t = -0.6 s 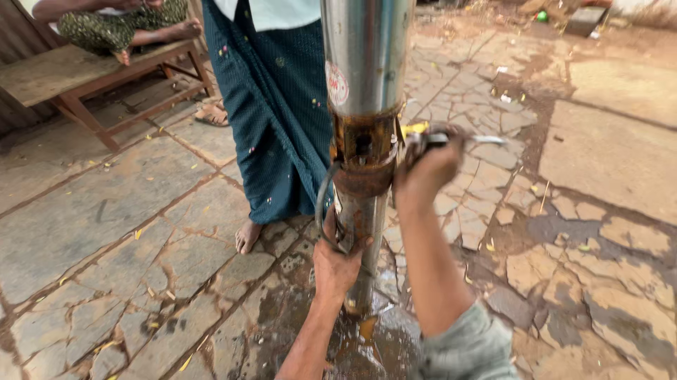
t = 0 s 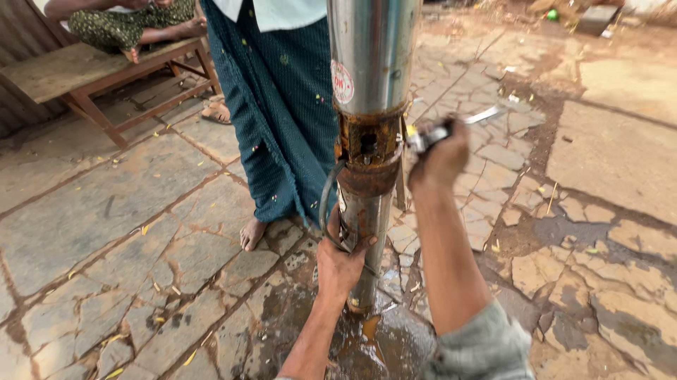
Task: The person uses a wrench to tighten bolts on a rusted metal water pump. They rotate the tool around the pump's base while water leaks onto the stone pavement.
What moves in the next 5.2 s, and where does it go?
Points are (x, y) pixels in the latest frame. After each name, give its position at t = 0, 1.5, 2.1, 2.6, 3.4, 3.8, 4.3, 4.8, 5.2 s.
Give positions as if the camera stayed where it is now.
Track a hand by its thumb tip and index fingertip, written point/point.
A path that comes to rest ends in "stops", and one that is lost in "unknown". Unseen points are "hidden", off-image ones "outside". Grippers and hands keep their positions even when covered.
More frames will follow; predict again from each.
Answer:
silver combination wrench: (455, 126) hidden hidden hidden (402, 225) outside outside stops
rusted steel cylindrical water pump: (369, 156) (375, 157) (375, 156) (377, 156) (379, 167) (363, 251) (370, 164) (369, 177) (370, 150)
left hand: (376, 238)/(338, 201) (380, 238)/(343, 202) (379, 238)/(342, 199) (379, 236)/(344, 205) (376, 242)/(343, 213) (378, 253)/(354, 240) (393, 236)/(342, 191) (392, 237)/(348, 195) (380, 234)/(345, 203)
right hand: (459, 115)/(444, 118) (411, 140)/(410, 128) (408, 137)/(410, 128) (408, 139)/(408, 129) (439, 172)/(437, 175) outside (416, 219)/(404, 207) (398, 205)/(383, 199) (402, 201)/(396, 192)

